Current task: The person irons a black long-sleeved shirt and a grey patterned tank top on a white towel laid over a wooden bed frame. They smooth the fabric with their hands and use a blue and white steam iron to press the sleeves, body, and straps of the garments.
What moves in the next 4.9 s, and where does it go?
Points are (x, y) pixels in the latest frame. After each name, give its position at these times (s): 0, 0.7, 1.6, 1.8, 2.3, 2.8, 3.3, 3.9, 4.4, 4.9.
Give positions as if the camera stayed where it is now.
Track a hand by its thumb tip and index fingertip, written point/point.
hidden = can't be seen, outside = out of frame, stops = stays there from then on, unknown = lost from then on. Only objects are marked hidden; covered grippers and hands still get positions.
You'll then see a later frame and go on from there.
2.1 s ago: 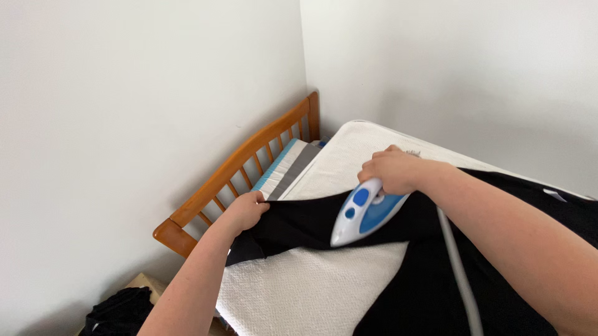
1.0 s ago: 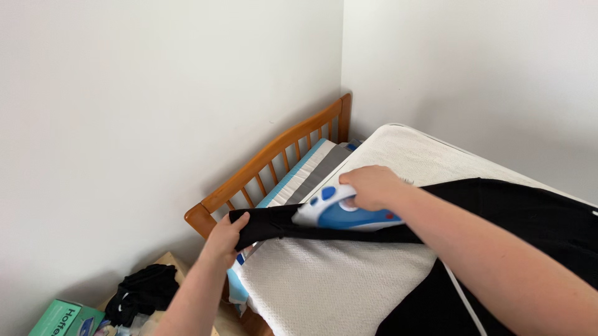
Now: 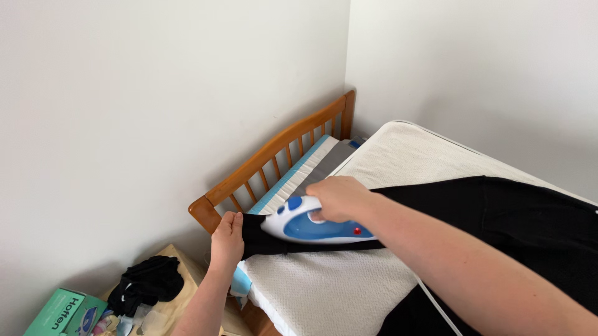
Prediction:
blue and white steam iron: (318, 224) (451, 209) outside outside outside hidden hidden hidden hidden hidden
black long-sleeved shirt: (519, 247) (527, 290) (561, 333) (552, 329) (492, 315) (424, 252) (478, 262) (483, 271) (531, 315) (529, 302)
left hand: (239, 213)/(243, 227) (238, 212)/(242, 222) (390, 245)/(378, 234) (443, 278)/(421, 259) (388, 224)/(386, 225) (360, 184)/(345, 172) outside outside outside (595, 219)/(587, 220)
right hand: (312, 221)/(317, 208) (436, 202)/(443, 187) outside outside outside outside outside outside outside outside

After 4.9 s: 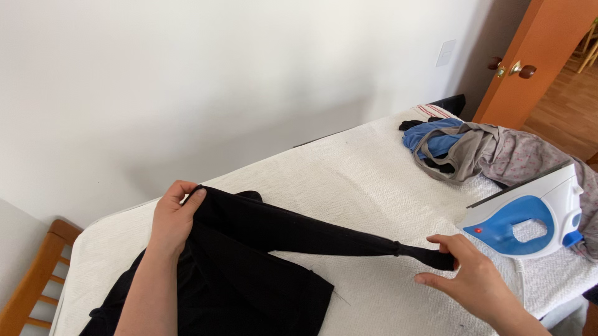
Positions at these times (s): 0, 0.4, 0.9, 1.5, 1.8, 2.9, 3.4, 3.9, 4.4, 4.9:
black long-sleeved shirt: (215, 275) (226, 279) (213, 274) (226, 269) (202, 259) (200, 256) (197, 258) (194, 258) (204, 262) (207, 262)
left hand: (204, 190)/(205, 192) (200, 201)/(202, 202) (230, 240)/(237, 237) (264, 215)/(263, 213) (275, 223)/(271, 215) (280, 261)/(278, 255) (270, 247)/(267, 248) (267, 264)/(260, 265) (395, 258)/(394, 256) (436, 312)/(447, 292)
right hand: (420, 278)/(433, 247) (454, 273)/(455, 273) (473, 275)/(467, 258) (497, 286)/(498, 279) (483, 291)/(485, 280) (482, 305)/(493, 295) (505, 305)/(502, 299) (496, 320)/(486, 308) (455, 271)/(457, 266) (468, 264)/(469, 264)

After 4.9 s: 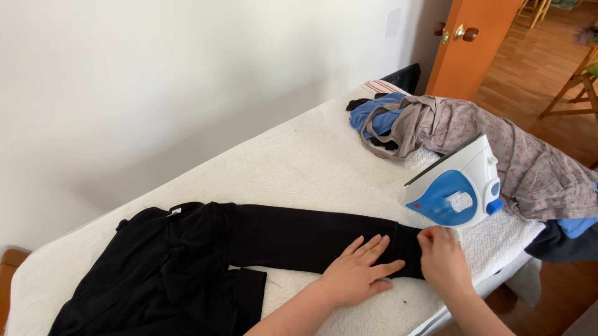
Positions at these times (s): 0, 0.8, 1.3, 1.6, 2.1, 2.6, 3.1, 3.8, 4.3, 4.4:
blue and white steam iron: (457, 189) (463, 190) (373, 234) (371, 251) (367, 245) (388, 172) (407, 169) (420, 172) stops
left hand: (394, 288)/(404, 267) (355, 260)/(360, 248) (314, 244)/(309, 226) (265, 222)/(265, 208) (256, 220)/(247, 201) (295, 267)/(294, 244) (351, 266)/(356, 257) (342, 282)/(346, 268) (343, 277)/(338, 271) (339, 257)/(336, 259)
right hand: (423, 236)/(424, 236) (461, 205)/(471, 194) (359, 214)/(378, 205) (348, 234)/(373, 227) (346, 237)/(359, 221) (395, 167)/(403, 163) (415, 185)/(417, 171) (364, 234)/(372, 211) (372, 229)/(400, 227) (385, 239)/(418, 231)

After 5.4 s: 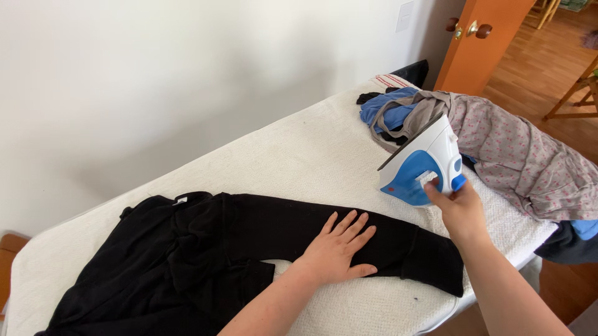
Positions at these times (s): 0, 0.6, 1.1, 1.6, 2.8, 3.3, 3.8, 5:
blue and white steam iron: (422, 168) (335, 236) (393, 246) (481, 244) (335, 199) (291, 216) (278, 219) (368, 248)
left hand: (375, 270)/(371, 228) (245, 205)/(249, 198) (252, 207)/(252, 199) (261, 209)/(253, 195) (255, 264)/(242, 251) (242, 262)/(220, 258) (244, 263)/(216, 252) (243, 264)/(216, 257)
right hand: (426, 186)/(434, 181) (308, 225)/(333, 211) (367, 236)/(383, 218) (446, 217)/(476, 210) (306, 186)/(330, 173) (260, 206)/(280, 190) (249, 217)/(266, 196) (337, 245)/(363, 234)

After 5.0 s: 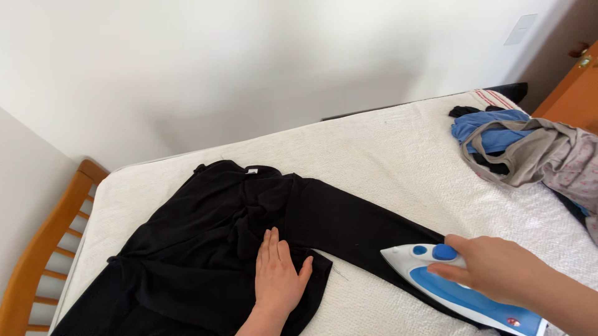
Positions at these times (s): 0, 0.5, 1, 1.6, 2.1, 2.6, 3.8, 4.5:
blue and white steam iron: (462, 285) (362, 224) (441, 244) (399, 266) (455, 265) (443, 203) (471, 177) (471, 177)
black long-sleeved shirt: (210, 252) (210, 252) (210, 252) (210, 252) (210, 252) (210, 252) (210, 252) (216, 230)
left hand: (309, 259)/(283, 244) (306, 257)/(281, 242) (305, 255)/(281, 240) (303, 252)/(279, 241) (302, 252)/(278, 237) (301, 252)/(278, 240) (439, 305)/(442, 288) (162, 202)/(154, 198)
right hand: (426, 272)/(454, 266) (332, 205)/(356, 196) (412, 221)/(432, 203) (367, 250)/(393, 240) (427, 247)/(448, 234) (426, 188)/(452, 178) (507, 224)/(531, 210) (268, 176)/(280, 158)

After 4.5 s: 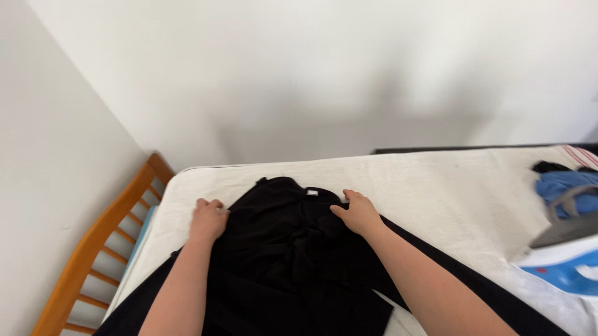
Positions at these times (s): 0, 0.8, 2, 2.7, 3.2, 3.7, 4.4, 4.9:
black long-sleeved shirt: (280, 257) (327, 289) hidden hidden hidden hidden hidden hidden
left hand: (225, 214)/(219, 208) (213, 122)/(221, 114) unknown
right hand: (331, 208)/(345, 192) (468, 192)/(451, 178) unknown

